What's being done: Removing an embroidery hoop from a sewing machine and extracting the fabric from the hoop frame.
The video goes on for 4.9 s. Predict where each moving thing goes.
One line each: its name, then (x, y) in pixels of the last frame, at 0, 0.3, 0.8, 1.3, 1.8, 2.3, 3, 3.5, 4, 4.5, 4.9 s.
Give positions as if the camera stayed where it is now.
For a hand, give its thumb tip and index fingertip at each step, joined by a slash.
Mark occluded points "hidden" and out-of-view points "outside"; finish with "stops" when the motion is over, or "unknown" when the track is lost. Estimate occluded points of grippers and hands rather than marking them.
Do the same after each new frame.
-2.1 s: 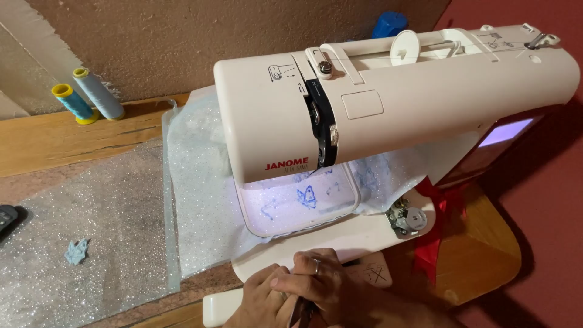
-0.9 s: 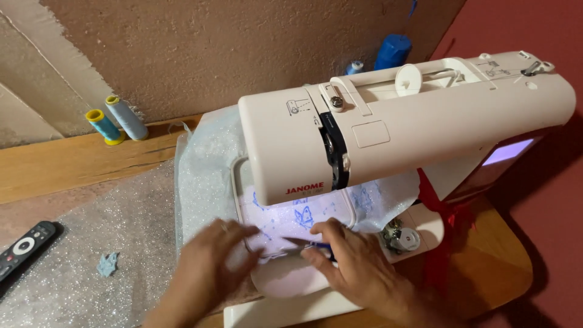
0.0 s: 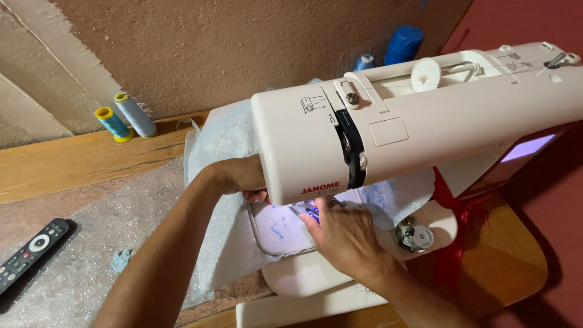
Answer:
blue thread snips: (310, 210) (308, 212) (290, 215) (293, 211) (293, 211) (329, 255) hidden hidden hidden hidden hidden
embroidery hoop with butterfly fabric: (305, 208) (305, 208) (305, 208) (305, 208) (305, 208) (305, 208) (326, 234) (322, 222) (318, 221) (302, 270) (303, 298)
left hand: (270, 187)/(280, 199) (269, 191)/(273, 200) (270, 194)/(272, 198) (270, 196)/(265, 193) (273, 195)/(269, 195) (265, 213)/(245, 226) (274, 265)/(260, 291) (271, 246)/(256, 252) (242, 245)/(251, 231) (237, 292)/(240, 287) (240, 317)/(247, 322)
right hand: (303, 216)/(323, 213) (300, 217)/(319, 213) (286, 222)/(301, 211) (286, 217)/(304, 216) (289, 213)/(300, 213) (325, 271)/(323, 238) (434, 211)/(436, 206) (377, 203)/(385, 180) (373, 210)/(376, 164) (364, 256)/(367, 227) (369, 276)/(371, 253)

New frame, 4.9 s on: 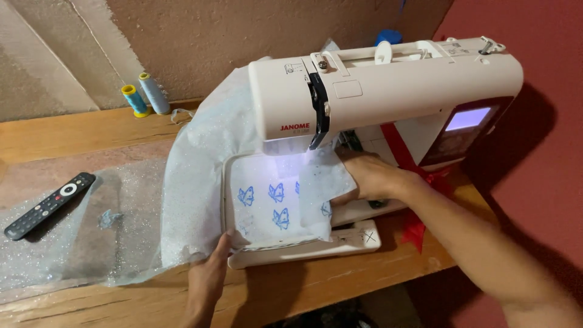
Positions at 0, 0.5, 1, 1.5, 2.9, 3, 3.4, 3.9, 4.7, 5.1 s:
blue thread snips: hidden (369, 256) (325, 166) hidden (339, 174) (349, 193) (365, 257) (306, 251) (204, 287) (160, 303)
embroidery hoop with butterfly fabric: (275, 200) (275, 199) (275, 200) (268, 195) (203, 292) (194, 295) (187, 301) (175, 314) (72, 327) outside
left hand: (229, 232)/(235, 245) (229, 241)/(230, 229) (236, 236)/(243, 235) (233, 233)/(238, 231) outside outside outside outside outside outside
right hand: (333, 208)/(337, 193) (381, 240)/(341, 228) (329, 179)/(320, 178) (307, 124)/(301, 110) (329, 150)/(321, 148) (339, 165)/(326, 160) (341, 267)/(351, 260) (285, 267)/(301, 282) (126, 281)/(136, 268) (157, 314)/(163, 294)

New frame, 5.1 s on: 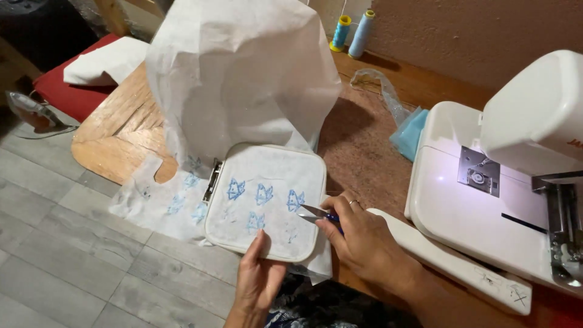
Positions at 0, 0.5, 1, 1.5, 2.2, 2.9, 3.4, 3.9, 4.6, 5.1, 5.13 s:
blue thread snips: (322, 215) (324, 212) (316, 212) (321, 212) (329, 206) (315, 218) (311, 214) (316, 208) (368, 264) (380, 265) (379, 262)
left hand: (261, 230)/(271, 214) (277, 241)/(275, 220) (277, 240)/(274, 219) (277, 240)/(273, 219) (277, 240)/(280, 223) (275, 213)/(277, 206) (284, 197)/(281, 202) (264, 197)/(263, 196) (148, 214)/(148, 211) (138, 162)/(141, 163) (137, 161)/(140, 162)
right hand: (320, 222)/(324, 209) (320, 221)/(332, 211) (312, 221)/(322, 210) (317, 219)/(327, 208) (324, 211)/(335, 202) (311, 226)/(323, 216) (307, 220)/(316, 213) (312, 216)/(323, 209) (362, 268)/(367, 251) (377, 268)/(386, 256) (377, 267)/(385, 255)

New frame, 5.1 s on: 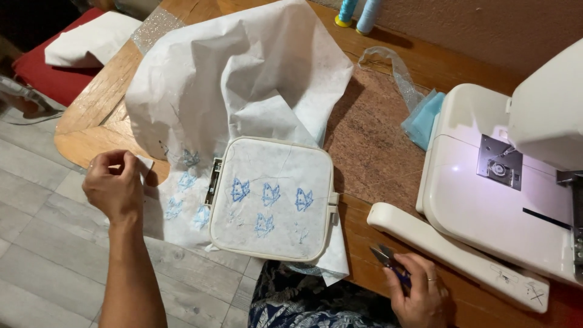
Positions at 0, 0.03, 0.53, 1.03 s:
blue thread snips: (392, 265) (390, 263) (387, 254) (389, 252)
left hand: (128, 158)/(132, 159) (127, 157)/(131, 158) (131, 136)/(129, 140) (126, 137)/(128, 146)
right hand: (388, 268)/(398, 256) (389, 267)/(397, 255) (389, 263)/(389, 257) (392, 268)/(389, 265)

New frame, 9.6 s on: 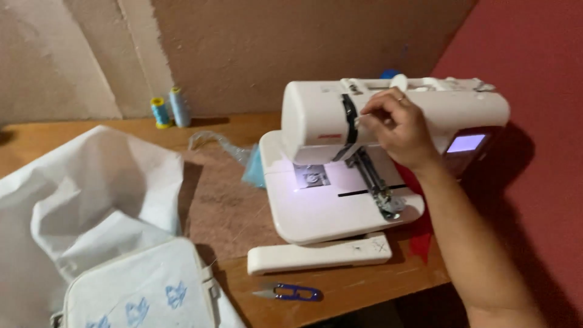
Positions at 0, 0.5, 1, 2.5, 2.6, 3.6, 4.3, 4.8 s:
blue thread snips: (291, 292) (291, 292) (291, 292) hidden (254, 263) hidden hidden (219, 200)
embroidery hoop with butterfly fabric: (141, 301) (141, 301) (141, 301) (89, 275) (50, 251) outside outside outside
black remote control: hidden hidden hidden hidden hidden (121, 226) (160, 182) (153, 192)
right hand: (360, 117)/(364, 111) (360, 114)/(363, 109) (358, 128)/(358, 122) (265, 290)/(252, 282) (252, 263)/(244, 261) (156, 231)/(159, 217) (158, 175)/(166, 155) (210, 242)/(178, 221)

